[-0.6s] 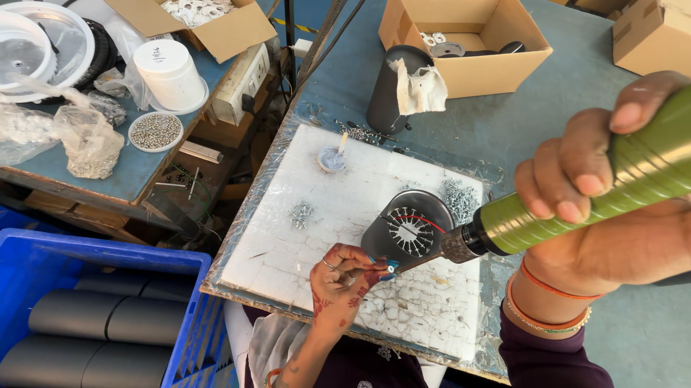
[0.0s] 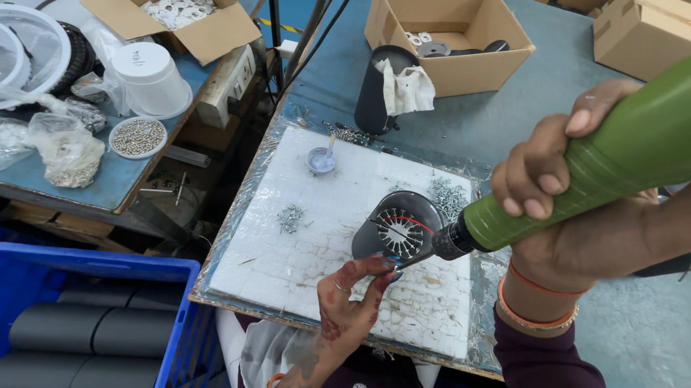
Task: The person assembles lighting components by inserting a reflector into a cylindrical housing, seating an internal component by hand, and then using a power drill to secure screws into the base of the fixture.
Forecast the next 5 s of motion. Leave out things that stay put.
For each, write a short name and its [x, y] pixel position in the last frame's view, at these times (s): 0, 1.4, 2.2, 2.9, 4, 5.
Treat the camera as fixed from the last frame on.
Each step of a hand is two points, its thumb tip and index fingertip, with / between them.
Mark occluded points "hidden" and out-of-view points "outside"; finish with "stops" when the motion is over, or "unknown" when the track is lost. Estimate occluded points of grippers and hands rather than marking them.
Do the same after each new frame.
green electric screwdriver: [578, 178] [546, 168] [501, 178] [497, 176] [471, 145] [508, 184]
black cylindrical lamp housing with red wire: [397, 230] [401, 251] [403, 263] [405, 261] [404, 260] [409, 244]
small silver screw: [395, 267] [422, 208] [415, 222] [411, 218] hidden hidden
left hand: [388, 272]/[366, 254] [395, 278]/[378, 213] [395, 282]/[381, 218] [395, 283]/[381, 216] stops
right hand: outside/[580, 163] [608, 138]/[587, 129] [567, 191]/[579, 207] [563, 185]/[573, 201] [528, 165]/[497, 152] [621, 215]/[491, 184]

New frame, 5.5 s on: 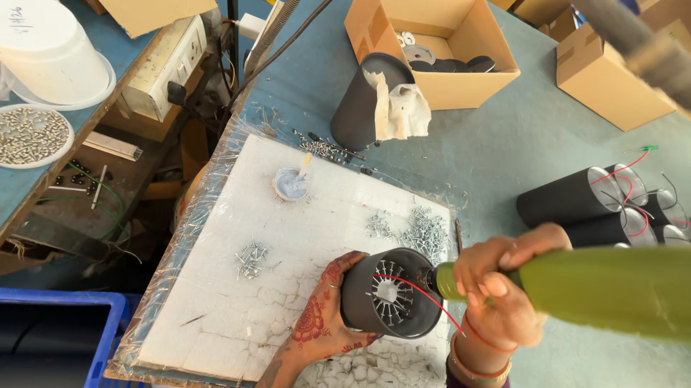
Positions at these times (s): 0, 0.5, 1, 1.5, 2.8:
green electric screwdriver: [567, 288] [594, 294] outside outside [515, 58]
black cylindrical lamp housing with red wire: [391, 293] [393, 296] [386, 336] [382, 349] [384, 315]
left hand: [381, 333]/[359, 257] [383, 339]/[359, 258] [382, 368]/[363, 280] [374, 364]/[366, 299] [333, 311]/[376, 294]
right hand: [500, 282]/[518, 256] [496, 278]/[525, 263] outside outside/[688, 252] outside/[427, 374]

